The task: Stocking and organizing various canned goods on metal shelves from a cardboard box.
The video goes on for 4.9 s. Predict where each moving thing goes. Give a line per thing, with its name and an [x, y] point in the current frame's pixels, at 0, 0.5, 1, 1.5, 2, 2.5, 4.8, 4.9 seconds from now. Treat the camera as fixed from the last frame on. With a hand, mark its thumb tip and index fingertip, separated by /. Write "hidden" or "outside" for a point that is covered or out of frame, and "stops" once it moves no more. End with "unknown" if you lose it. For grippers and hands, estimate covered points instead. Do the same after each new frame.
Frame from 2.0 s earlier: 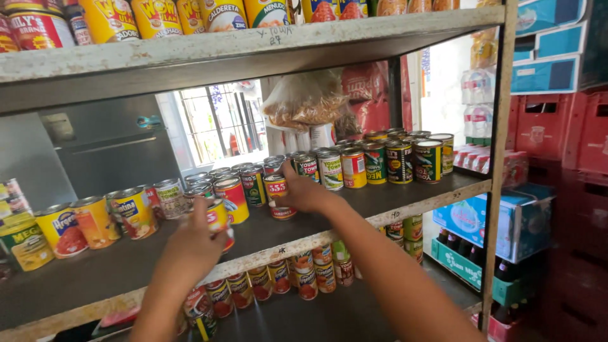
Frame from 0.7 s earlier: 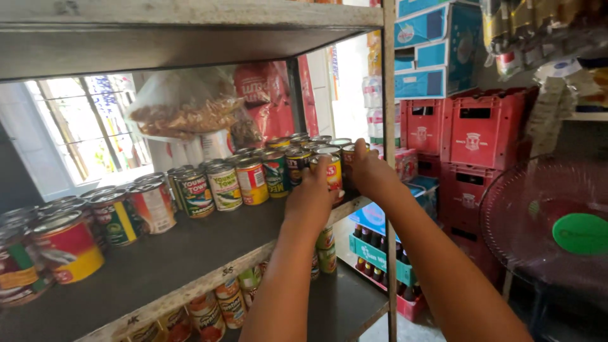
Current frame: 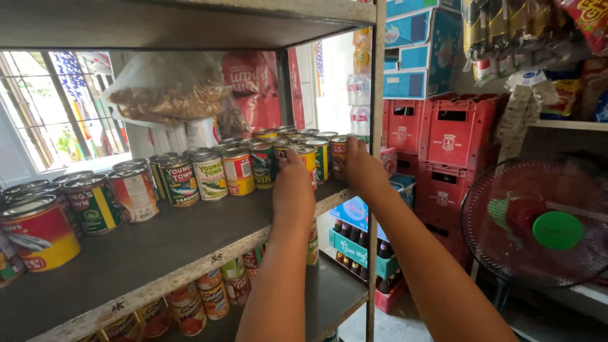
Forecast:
red and yellow 555 can with silver fish: [41, 234] [41, 234] [41, 234] [18, 241] [157, 207] [161, 199] hidden hidden
green Young's Town sardines can: [7, 255] [7, 255] [7, 255] outside [32, 247] [116, 215] hidden hidden
left hand: [303, 179]/[290, 153] [297, 169]/[279, 147] outside outside [24, 270]/[6, 218] [89, 209]/[100, 174] outside outside
right hand: [335, 167]/[350, 137] [340, 154]/[348, 115] [142, 196]/[135, 153] outside [138, 167]/[156, 190] [164, 179]/[165, 161] outside outside

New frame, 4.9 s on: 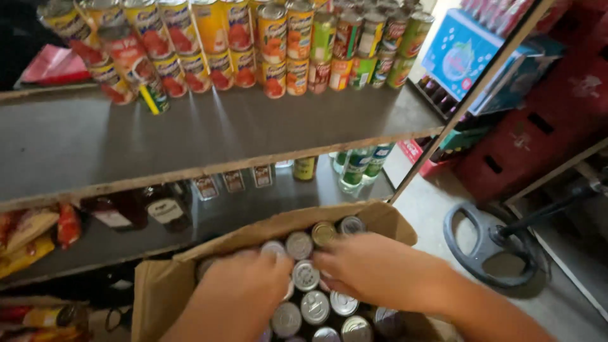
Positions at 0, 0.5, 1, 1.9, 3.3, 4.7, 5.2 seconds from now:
orange Uni-Pak squid can: [273, 252] [274, 255] [270, 248] [258, 261] [220, 117] [237, 137] [237, 136]
orange Uni-Pak squid can: [299, 245] [294, 247] [296, 243] [295, 250] [255, 107] [237, 92] [230, 95]
left hand: [274, 288]/[273, 280] [264, 254]/[275, 229] [277, 254]/[277, 236] [274, 266]/[261, 224] [232, 132]/[201, 103] [235, 133]/[222, 109] [235, 131]/[222, 111]
right hand: [331, 288]/[328, 272] [308, 252]/[299, 241] [297, 258]/[290, 234] [292, 263]/[287, 219] [252, 135]/[263, 110] [241, 118]/[244, 90] [242, 121]/[238, 94]

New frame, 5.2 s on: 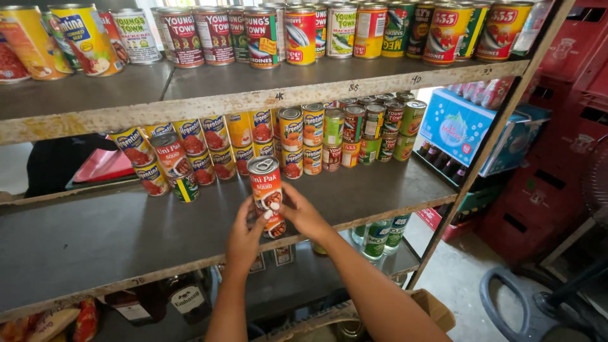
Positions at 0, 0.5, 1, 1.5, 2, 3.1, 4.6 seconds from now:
orange Uni-Pak squid can: [273, 221] [271, 223] [272, 224] [269, 221] [268, 219] [242, 189] [235, 170]
orange Uni-Pak squid can: [266, 184] [265, 185] [266, 185] [262, 185] [262, 183] [235, 156] [228, 145]
left hand: [267, 214]/[255, 196] [263, 213]/[255, 197] [265, 212]/[258, 198] [269, 210]/[253, 198] [268, 208]/[253, 197] [242, 176]/[228, 169] [238, 166]/[231, 167]
right hand: [274, 205]/[270, 182] [272, 205]/[268, 188] [271, 217]/[270, 189] [267, 227]/[275, 201] [268, 227]/[277, 189] [246, 192]/[253, 170] [262, 172]/[261, 166]

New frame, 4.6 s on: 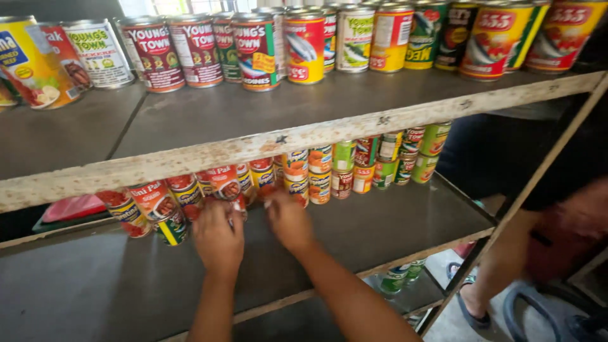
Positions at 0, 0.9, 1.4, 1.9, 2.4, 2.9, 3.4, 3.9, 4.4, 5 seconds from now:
left hand: [236, 209]/[228, 210] [295, 181]/[284, 170] [300, 182]/[290, 170] [298, 181]/[283, 165] [138, 219]/[123, 214] [102, 214]/[91, 211] [126, 204]/[122, 193] [131, 206]/[126, 206] [129, 209]/[122, 211] [129, 216]/[122, 212]
right hand: [265, 211]/[264, 204] [281, 220]/[295, 202] [280, 221]/[294, 201] [282, 216]/[294, 193] [245, 252]/[238, 246] [235, 250]/[222, 235] [166, 254]/[189, 221] [171, 250]/[186, 214] [174, 248]/[187, 214] [174, 245]/[185, 216]

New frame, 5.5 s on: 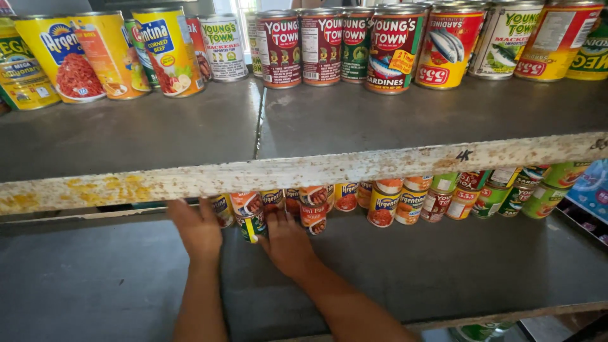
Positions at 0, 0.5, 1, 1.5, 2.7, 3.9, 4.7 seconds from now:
orange Uni-Pak squid can: [313, 219] [313, 219] [311, 210] [335, 213] [358, 208] stops
orange Uni-Pak squid can: [313, 195] [313, 195] [306, 184] [332, 180] [357, 178] stops
orange Uni-Pak squid can: [246, 202] [246, 202] [246, 202] [246, 202] [239, 182] [330, 186] [328, 178]
green can with yellow stripe: [252, 226] [252, 226] [252, 226] [252, 226] [255, 213] [334, 224] [334, 214]
left hand: [208, 199]/[187, 197] [241, 179]/[219, 169] [302, 209]/[291, 198] [332, 211]/[312, 188] [232, 194]/[211, 189] [333, 212]/[313, 197] [334, 200]/[313, 189]
right hand: [258, 240]/[270, 216] [268, 248]/[274, 226] [313, 244]/[308, 234] [347, 222]/[360, 211] [333, 231]/[333, 220] [338, 239]/[345, 216] [343, 238]/[344, 217]

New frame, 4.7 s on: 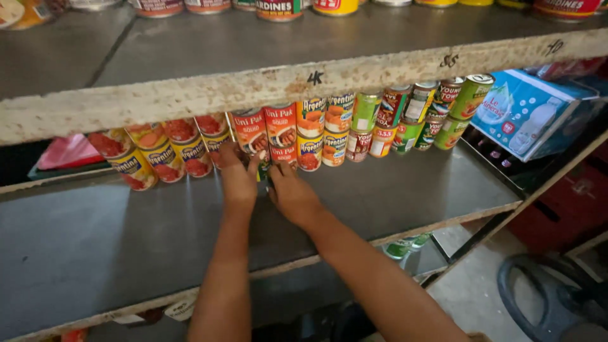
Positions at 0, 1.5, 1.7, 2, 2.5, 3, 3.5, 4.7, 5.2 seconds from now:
orange Uni-Pak squid can: [250, 131] [242, 145] stops
green can with yellow stripe: [261, 169] [252, 193] stops

